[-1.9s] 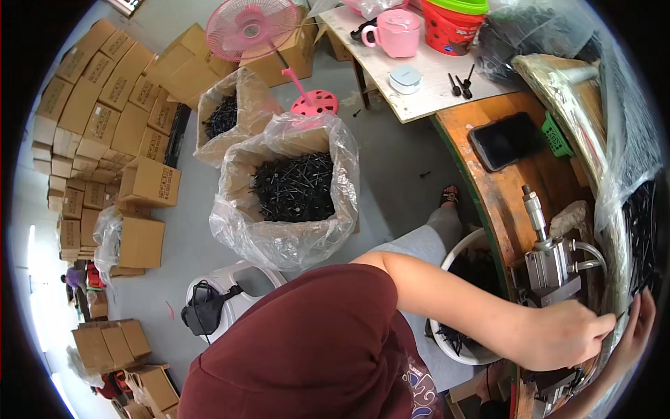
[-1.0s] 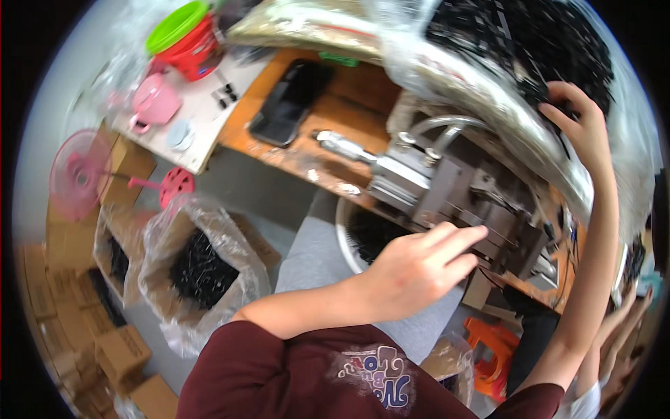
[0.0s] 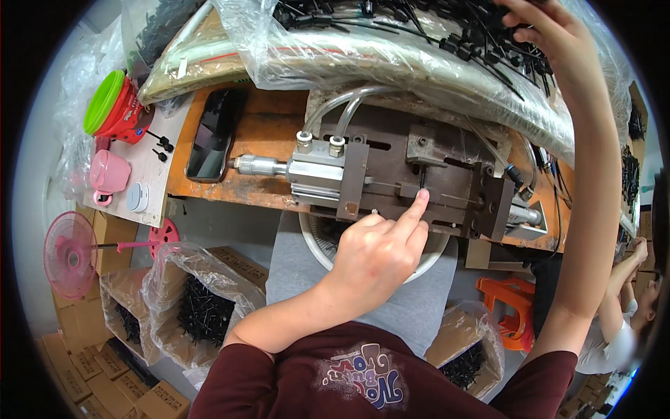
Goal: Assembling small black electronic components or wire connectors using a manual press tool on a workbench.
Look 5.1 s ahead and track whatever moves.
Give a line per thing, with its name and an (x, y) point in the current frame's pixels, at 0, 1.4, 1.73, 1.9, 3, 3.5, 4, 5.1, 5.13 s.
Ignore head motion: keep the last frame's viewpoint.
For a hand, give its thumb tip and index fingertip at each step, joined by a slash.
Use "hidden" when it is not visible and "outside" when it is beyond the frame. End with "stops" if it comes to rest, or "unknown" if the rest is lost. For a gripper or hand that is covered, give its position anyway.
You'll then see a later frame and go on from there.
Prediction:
black plastic stem: hidden (417, 233) (420, 240) (394, 263) (418, 183) (413, 215) hidden hidden hidden
black plastic stem: hidden (463, 289) (460, 293) (474, 279) (480, 283) (442, 242) (417, 189) (420, 183) (419, 182)
black plastic stem: hidden (473, 301) (474, 306) (484, 300) (497, 294) (457, 288) (474, 281) (392, 220) (390, 221)
left hand: (408, 245)/(411, 231) (427, 280)/(439, 270) (426, 288)/(444, 275) (422, 284)/(440, 265) (407, 245)/(413, 227) (423, 296)/(441, 263) (402, 251)/(413, 232) (372, 274)/(381, 249) (369, 276)/(378, 250)
right hand: outside (438, 274)/(435, 253) (435, 275)/(439, 260) (441, 270)/(447, 257) (459, 267)/(479, 267) (436, 270)/(446, 249) (421, 309)/(481, 245) (416, 243)/(418, 229) (417, 243)/(418, 228)

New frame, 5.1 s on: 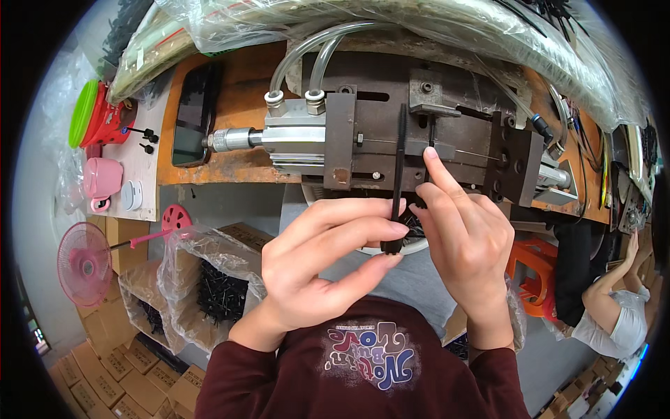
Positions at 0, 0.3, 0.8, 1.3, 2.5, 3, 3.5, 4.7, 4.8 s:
black plastic stem: (398, 185) (405, 198) (328, 152) hidden hidden hidden hidden hidden hidden
black plastic stem: hidden hidden hidden hidden hidden hidden outside (502, 160) (508, 156)
left hand: (377, 252)/(384, 223) (379, 266)/(387, 233) (333, 239)/(326, 205) unknown
right hand: (434, 208)/(433, 191) (428, 210)/(433, 196) (402, 256)/(404, 242) (373, 262)/(375, 244) outside outside (535, 3)/outside (470, 221)/(478, 207) (483, 204)/(490, 191)

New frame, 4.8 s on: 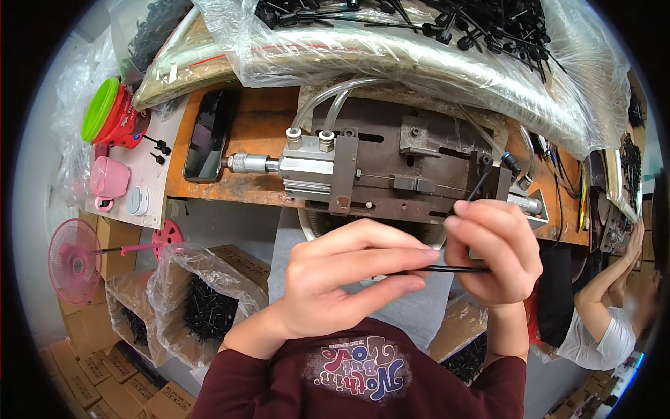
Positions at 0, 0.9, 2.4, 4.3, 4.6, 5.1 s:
black plastic stem: (445, 269) (416, 175) (417, 177) hidden hidden hidden
black plastic stem: (476, 189) (475, 217) (400, 242) hidden hidden hidden
black plastic stem: (157, 158) (157, 158) (157, 158) (157, 158) (155, 159) (371, 280)
left hand: (408, 275)/(423, 251) (407, 238)/(412, 220) (380, 298)/(383, 272) (159, 167)/(149, 161) (164, 166)/(155, 161) (355, 309)/(369, 295)
right hand: (457, 228)/(460, 215) (470, 270)/(486, 241) (421, 241)/(419, 219) (448, 249)/(449, 231) (451, 255)/(453, 240) (423, 231)/(409, 231)

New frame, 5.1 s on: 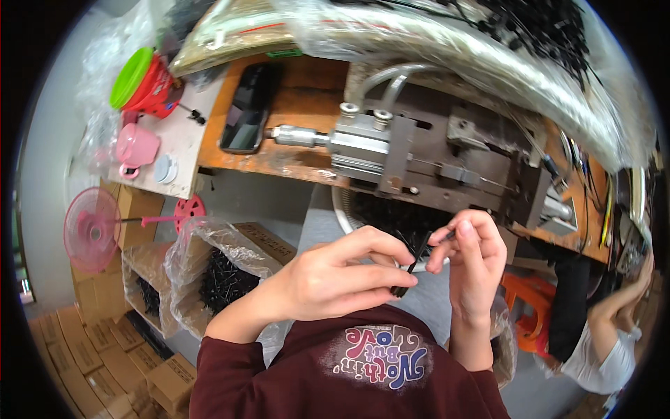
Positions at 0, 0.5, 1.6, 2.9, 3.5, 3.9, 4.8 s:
black plastic stem: (411, 266) (457, 259) (456, 263) (460, 163) (460, 162) (461, 167) hidden
black plastic stem: hidden hidden hidden hidden (510, 40) (583, 26) (577, 217)
left hand: (390, 295)/(408, 282) (407, 301)/(427, 290) (402, 298)/(427, 288) (442, 224)/(449, 211) (440, 226)/(450, 212) (444, 233)/(453, 219) (449, 303)/(472, 256)
right hand: (465, 223)/(451, 222) (485, 224)/(469, 227) (477, 240)/(467, 232) (522, 41)/(493, 8) (522, 45)/(507, 27) (552, 9)/(550, 8) (535, 219)/(537, 197)

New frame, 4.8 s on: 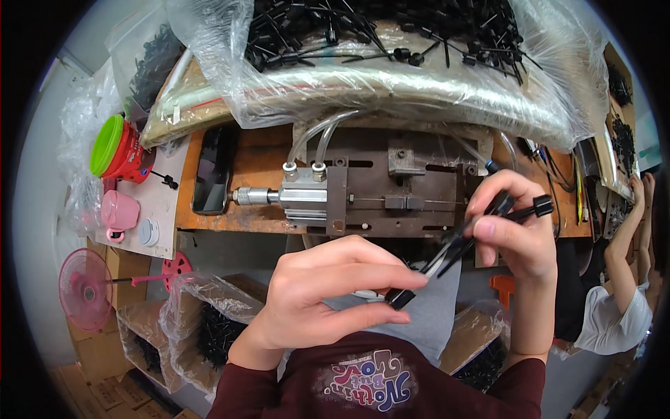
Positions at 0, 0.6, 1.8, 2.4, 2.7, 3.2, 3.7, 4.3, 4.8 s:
black plastic stem: (421, 275) (407, 192) hidden hidden hidden hidden hidden hidden hidden
black plastic stem: hidden (463, 240) (406, 204) (406, 194) (404, 216) hidden hidden hidden hidden
black plastic stem: hidden hidden (474, 229) (470, 262) (441, 277) (403, 217) (406, 193) (404, 214) hidden
black plastic stem: (482, 225) (498, 242) (483, 236) (486, 265) (458, 277) (481, 228) (487, 238) (449, 266) (407, 214)
black plastic stem: (520, 213) (534, 234) (516, 240) (516, 246) (486, 248) (496, 236) (501, 269) (471, 259) (473, 258)
left hand: (404, 322)/(412, 276) (399, 251)/(406, 235) (396, 266)/(407, 245) (395, 254)/(403, 235) (429, 297)/(443, 261) (396, 269)/(402, 252) (398, 251)/(407, 234) (426, 294)/(428, 265) (403, 270)/(407, 247)
right hand: (474, 227)/(473, 206) (510, 225)/(507, 212) (500, 226)/(498, 207) (499, 246)/(495, 220) (470, 256)/(461, 230) (502, 238)/(507, 214) (479, 263)/(498, 255) (439, 265)/(447, 266) (439, 280)/(467, 246)

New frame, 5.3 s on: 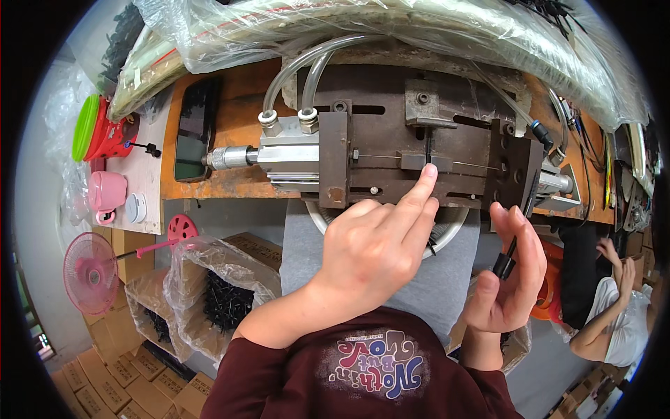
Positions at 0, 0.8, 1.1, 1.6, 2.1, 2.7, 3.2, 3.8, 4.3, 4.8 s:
black plastic stem: (514, 239) (449, 230) (439, 252) (438, 269) (451, 274) (452, 276) (450, 278) (449, 273) (447, 275) (443, 275)
left hand: (416, 225)/(424, 204) (415, 278)/(426, 235) (407, 284)/(423, 252) (416, 328)/(425, 303) (409, 332)/(420, 317) (408, 335)/(421, 321) (407, 334)/(418, 321) (407, 329)/(421, 314) (409, 330)/(420, 316) (407, 331)/(414, 313)
right hand: (474, 272)/(512, 228) (425, 274)/(442, 258) (487, 232)/(469, 200) (470, 226)/(447, 229) (482, 233)/(460, 235) (481, 238)/(465, 236) (485, 241)/(468, 240) (489, 239)/(473, 234) (473, 250)/(460, 242) (466, 254)/(455, 246)

